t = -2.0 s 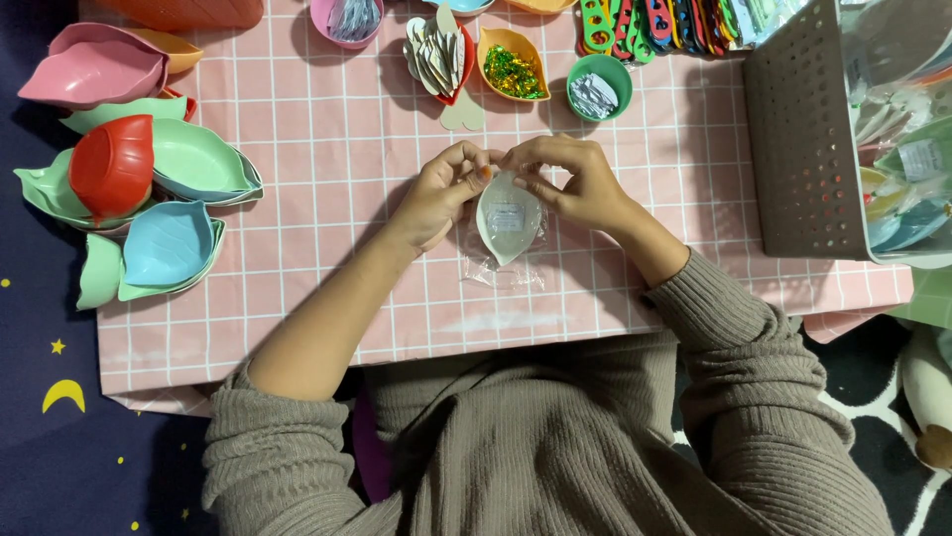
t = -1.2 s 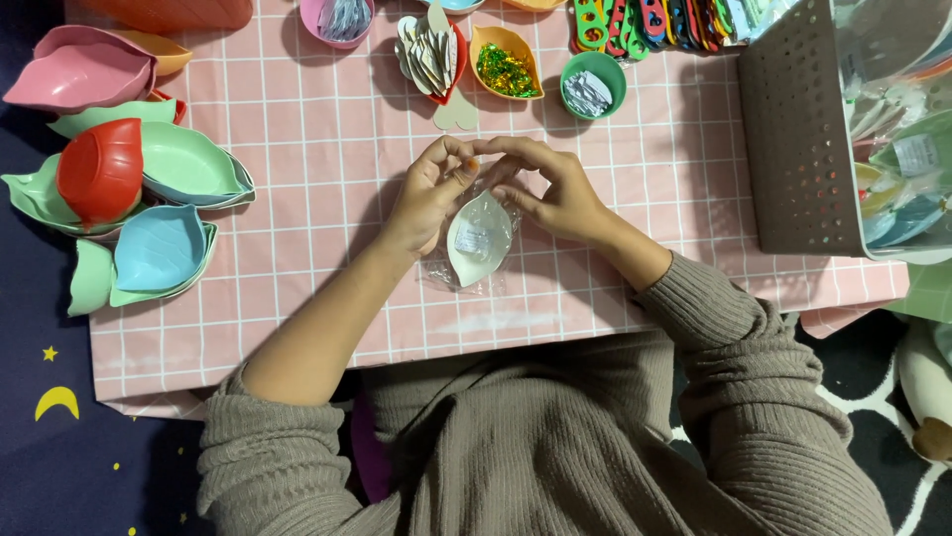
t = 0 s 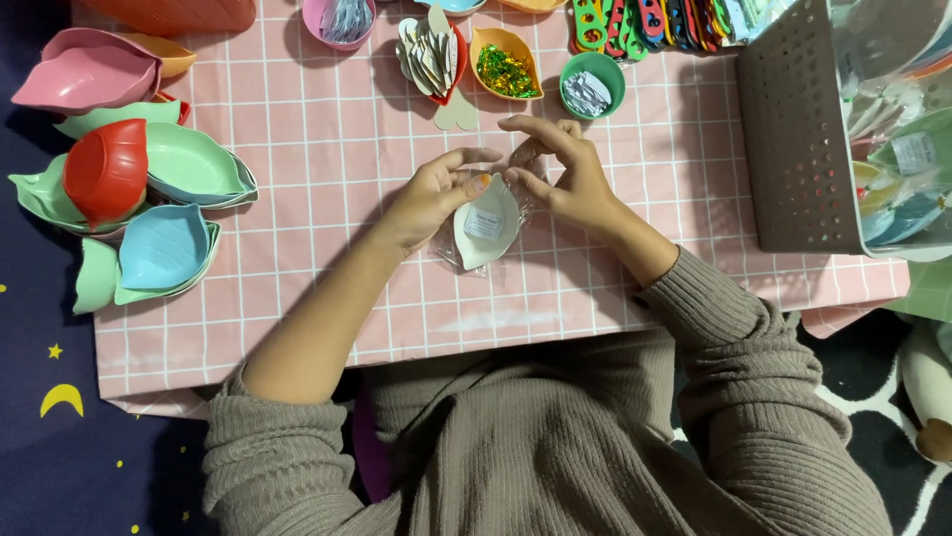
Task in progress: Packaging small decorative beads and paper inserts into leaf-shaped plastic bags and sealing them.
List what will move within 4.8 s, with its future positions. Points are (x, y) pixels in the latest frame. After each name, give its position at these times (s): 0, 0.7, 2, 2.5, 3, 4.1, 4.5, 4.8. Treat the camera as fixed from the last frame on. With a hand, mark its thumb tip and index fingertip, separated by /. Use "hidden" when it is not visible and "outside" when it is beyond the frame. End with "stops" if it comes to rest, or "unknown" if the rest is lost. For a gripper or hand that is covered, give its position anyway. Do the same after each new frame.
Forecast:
left hand: (492, 175)/(499, 152) (481, 161)/(481, 141) (493, 169)/(489, 162) (494, 169)/(489, 166) (497, 177)/(497, 169) (485, 179)/(481, 176) (482, 180)/(479, 179) (488, 180)/(488, 178)
right hand: (503, 171)/(500, 122) (511, 153)/(508, 145) (505, 154)/(499, 148) (500, 158)/(491, 168) (503, 163)/(495, 176) (494, 174)/(480, 173) (495, 174)/(484, 172) (503, 168)/(495, 170)

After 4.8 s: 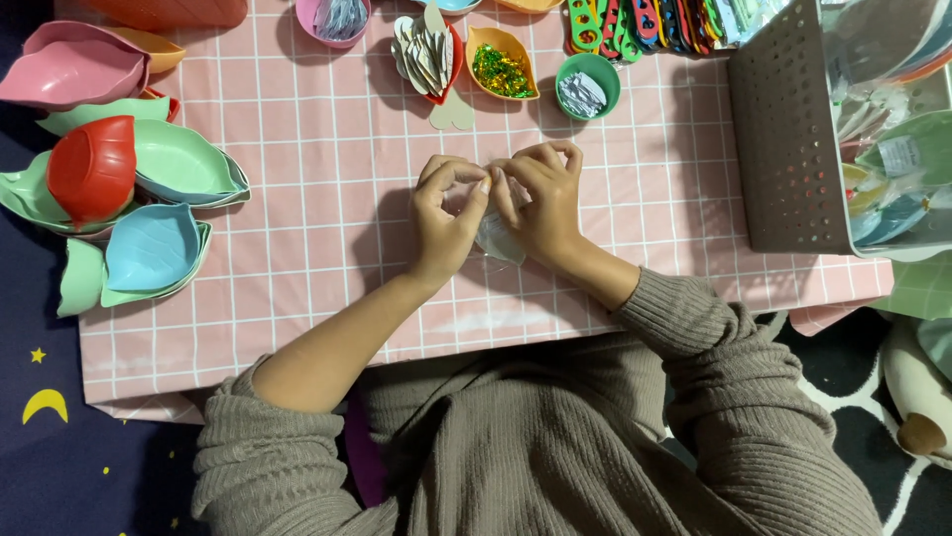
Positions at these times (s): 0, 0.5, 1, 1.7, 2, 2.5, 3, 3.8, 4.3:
right hand: (500, 169)/(492, 171) (493, 175)/(484, 173) (494, 178)/(485, 176) (494, 177)/(493, 190) (492, 179)/(493, 188) (491, 179)/(488, 176) stops

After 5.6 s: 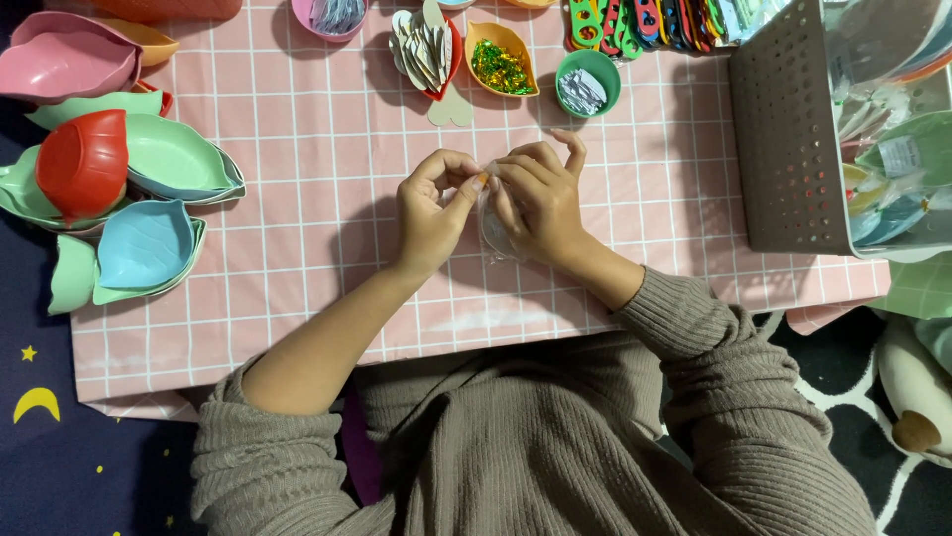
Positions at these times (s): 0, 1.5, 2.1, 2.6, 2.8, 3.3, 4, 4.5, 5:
white leaf-shaped dish with label in clear plastic bag: (495, 228) (498, 224) (503, 249) (508, 252) (504, 238) (462, 197) (460, 188) stops
left hand: (483, 176)/(481, 173) (495, 178)/(489, 147) (493, 215)/(496, 208) (496, 223)/(496, 210) (489, 215)/(487, 206) (435, 169)/(435, 162) (433, 160)/(434, 154) stops
right hand: (492, 177)/(488, 177) (496, 178)/(484, 175) (485, 199)/(461, 194) (487, 197)/(465, 199) (507, 175)/(487, 167) (581, 109)/(559, 109) (501, 60)/(502, 54) (508, 43)/(495, 43) (507, 40)/(503, 46)

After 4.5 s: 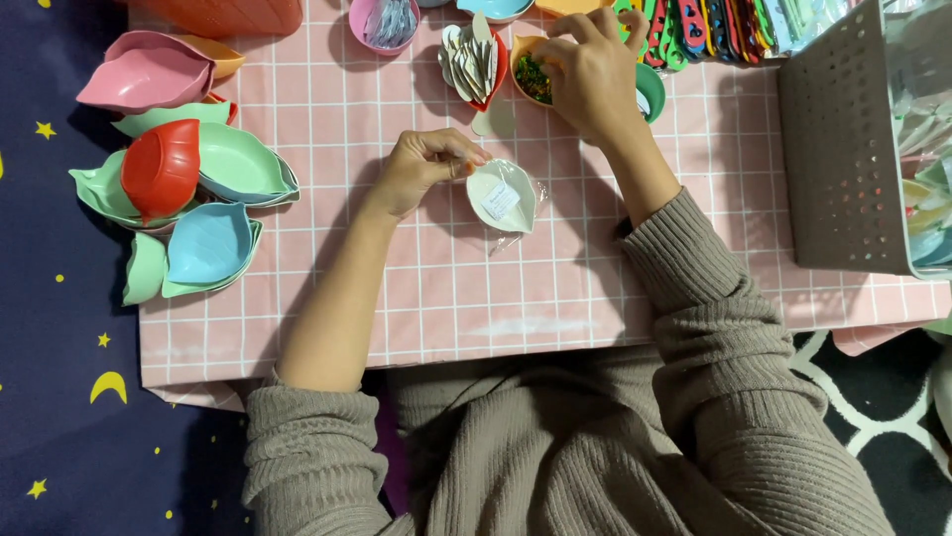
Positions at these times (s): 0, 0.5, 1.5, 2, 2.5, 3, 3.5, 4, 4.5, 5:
white leaf-shaped dish with label in clear plastic bag: (501, 195) (501, 195) (501, 193) (505, 190) (500, 204) (496, 205) (501, 204) (502, 199) (492, 201) (476, 189)
left hand: (474, 169)/(476, 161) (477, 168)/(478, 159) (478, 164)/(480, 156) (481, 167)/(482, 154) (480, 172)/(480, 162) (477, 168)/(483, 156) (484, 173)/(483, 164) (477, 165)/(472, 157) (473, 155)/(457, 131) (465, 140)/(459, 132)
right hand: (552, 55)/(539, 56) (551, 52)/(547, 58) (555, 50)/(545, 49) (494, 103)/(503, 113) (467, 130)/(486, 134) (477, 134)/(483, 136) (477, 154)/(489, 149) (487, 142)/(505, 131) (479, 151)/(490, 140) (479, 136)/(483, 139)

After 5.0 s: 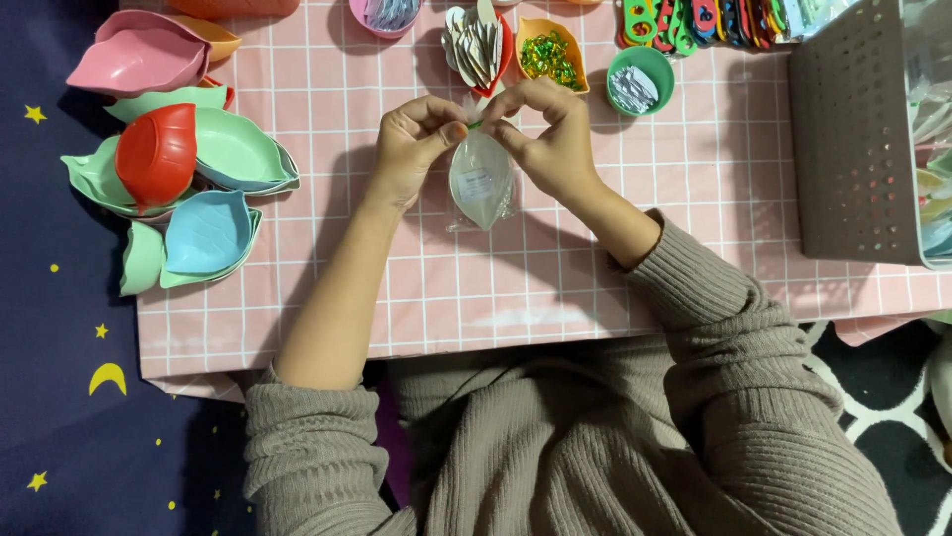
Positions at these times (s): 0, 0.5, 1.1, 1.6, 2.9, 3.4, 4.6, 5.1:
white leaf-shaped dish with label in clear plastic bag: (480, 179) (476, 180) (483, 176) (479, 163) (492, 130) (495, 128) (503, 147) (494, 142)
left hand: (469, 128)/(463, 119) (469, 119)/(458, 105) (469, 123)/(459, 102) (465, 114)/(450, 98) (466, 117)/(440, 102) (473, 123)/(454, 111) (473, 120)/(452, 93) (471, 118)/(447, 97)
right hand: (484, 124)/(488, 126) (472, 121)/(486, 121) (480, 122)/(486, 120) (473, 122)/(482, 118) (474, 121)/(475, 113) (475, 127)/(470, 121) (477, 132)/(468, 112) (477, 116)/(486, 129)

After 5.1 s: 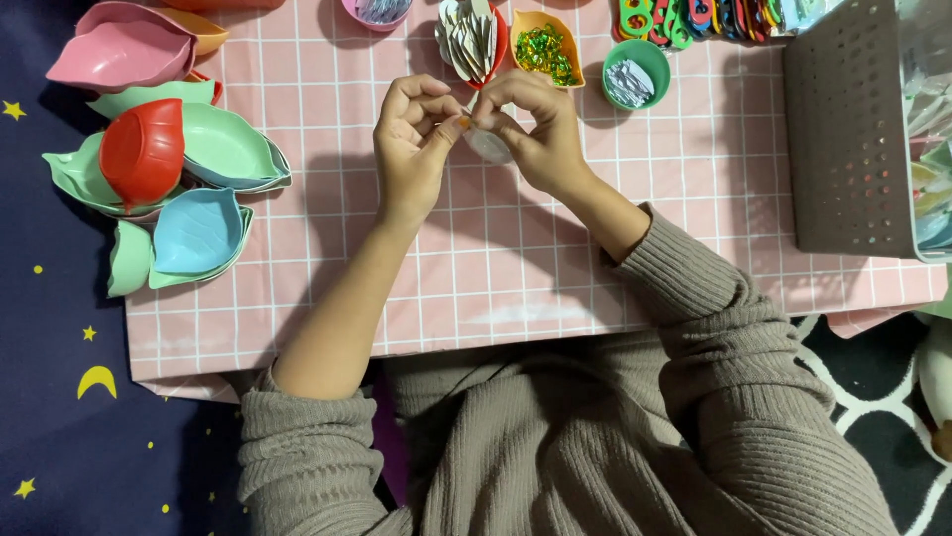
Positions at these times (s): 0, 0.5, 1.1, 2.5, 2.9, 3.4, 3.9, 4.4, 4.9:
white leaf-shaped dish with label in clear plastic bag: (491, 138) (489, 140) (502, 151) (495, 158) (483, 179) (480, 166) (480, 163) (481, 158) (480, 150)
left hand: (467, 114)/(442, 92) (467, 119)/(447, 100) (473, 139)/(470, 122) (479, 126)/(471, 101) (457, 110)/(453, 110) (463, 110)/(458, 113) (460, 109)/(460, 108) (461, 114)/(457, 112) (458, 114)/(455, 115)
right hand: (473, 112)/(483, 126) (483, 119)/(481, 129) (483, 127)/(480, 146) (475, 119)/(480, 110) (462, 131)/(469, 116) (465, 127)/(468, 128) (468, 124)/(473, 128) (471, 121)/(465, 121) (474, 132)/(474, 104)

